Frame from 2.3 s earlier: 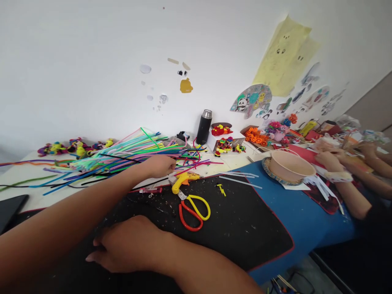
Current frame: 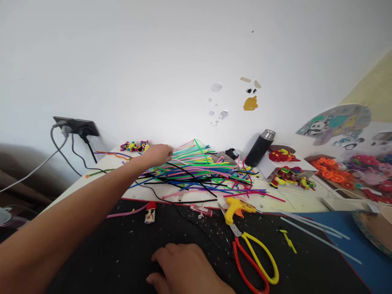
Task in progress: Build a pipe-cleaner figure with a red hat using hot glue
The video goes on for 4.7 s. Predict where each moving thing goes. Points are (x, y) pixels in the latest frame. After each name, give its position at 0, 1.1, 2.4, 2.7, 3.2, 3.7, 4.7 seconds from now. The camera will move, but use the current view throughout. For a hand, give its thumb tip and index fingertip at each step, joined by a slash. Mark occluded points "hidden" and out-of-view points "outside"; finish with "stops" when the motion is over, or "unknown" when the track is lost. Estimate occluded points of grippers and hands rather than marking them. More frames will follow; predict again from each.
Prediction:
pale pink pipe cleaner: hidden hidden (156, 133) (161, 166) (134, 176) (162, 198) (163, 194)
left hand: (170, 158)/(170, 159) (180, 159)/(179, 161) (159, 145)/(160, 148) (170, 168)/(166, 171) (186, 200)/(181, 199) (187, 209)/(182, 209) (187, 206)/(183, 208)
right hand: (147, 284)/(151, 266) (147, 284)/(153, 268) (146, 285)/(154, 267) (153, 260)/(151, 257) (190, 208)/(185, 214) (196, 207)/(191, 214) (197, 208)/(192, 216)

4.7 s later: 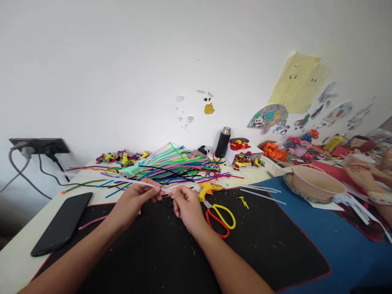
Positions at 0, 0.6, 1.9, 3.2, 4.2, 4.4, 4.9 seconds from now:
pale pink pipe cleaner: (144, 184) (149, 190) (171, 250) (175, 213) (157, 188) (178, 212) (153, 188)
left hand: (163, 187)/(162, 191) (165, 191)/(164, 192) (161, 197)/(168, 199) (150, 182)/(147, 187) (156, 185)/(153, 186) (154, 184)/(152, 187) (152, 188)/(147, 192)
right hand: (172, 188)/(170, 196) (176, 186)/(171, 196) (162, 200)/(163, 210) (154, 187)/(155, 193) (156, 187)/(153, 194) (156, 185)/(154, 193) (154, 191)/(153, 197)

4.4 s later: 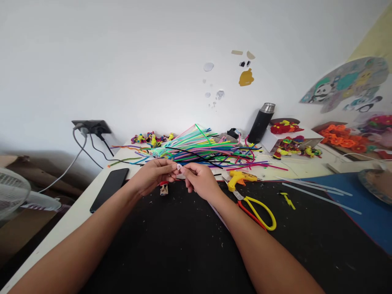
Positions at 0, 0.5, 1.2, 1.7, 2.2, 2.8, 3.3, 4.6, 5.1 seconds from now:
pale pink pipe cleaner: (205, 200) (178, 171) (201, 196) (208, 203) stops
left hand: (180, 167)/(177, 170) (177, 171)/(173, 174) (178, 174)/(174, 177) (177, 172)/(174, 175) (180, 176)/(175, 179) (178, 175)/(175, 176) (178, 177)/(172, 178) (182, 175)/(177, 177) (174, 171)/(172, 173)

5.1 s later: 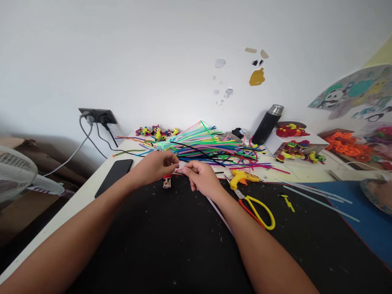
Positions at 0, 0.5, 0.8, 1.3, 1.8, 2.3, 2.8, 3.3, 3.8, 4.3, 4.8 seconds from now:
left hand: (179, 166)/(176, 167) (174, 168)/(175, 172) (177, 167)/(175, 168) (177, 168)/(177, 172) (174, 171)/(173, 176) (172, 178)/(172, 181) (176, 173)/(174, 175) (184, 164)/(181, 167) (184, 163)/(180, 165) (184, 161)/(179, 164) (177, 162)/(173, 166)
right hand: (183, 169)/(183, 173) (184, 168)/(183, 173) (185, 166)/(184, 171) (184, 168)/(184, 173) (181, 172)/(181, 177) (178, 177)/(180, 184) (180, 174)/(180, 179) (183, 167)/(181, 172) (182, 165)/(182, 172) (181, 165)/(182, 171) (178, 172)/(176, 179)

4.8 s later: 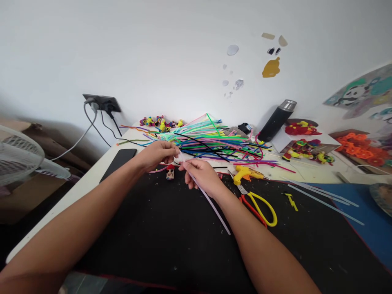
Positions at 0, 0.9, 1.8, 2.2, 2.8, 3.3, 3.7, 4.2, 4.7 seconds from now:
small pipe-cleaner figure with red hat: (170, 172) (170, 172) (168, 170) (164, 164) (166, 166) (167, 166) (166, 166) (172, 172) (174, 165)
left hand: (182, 154)/(177, 158) (173, 168)/(172, 169) (169, 168)/(169, 167) (165, 160)/(165, 159) (167, 163)/(167, 160) (167, 163)/(167, 161) (167, 163)/(167, 161) (177, 169)/(175, 168) (177, 163)/(176, 161)
right hand: (182, 164)/(179, 171) (180, 169)/(179, 176) (182, 171)/(179, 178) (181, 172)/(179, 179) (180, 172)/(177, 180) (180, 173)/(177, 180) (180, 173)/(177, 180) (182, 169)/(179, 175) (182, 170)/(179, 176)

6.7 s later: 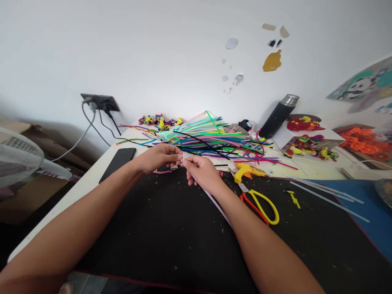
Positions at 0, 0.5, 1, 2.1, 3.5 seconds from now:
left hand: (186, 159)/(181, 162) (181, 166)/(177, 168) (180, 164)/(177, 167) (178, 166)/(175, 169) (185, 159)/(180, 161)

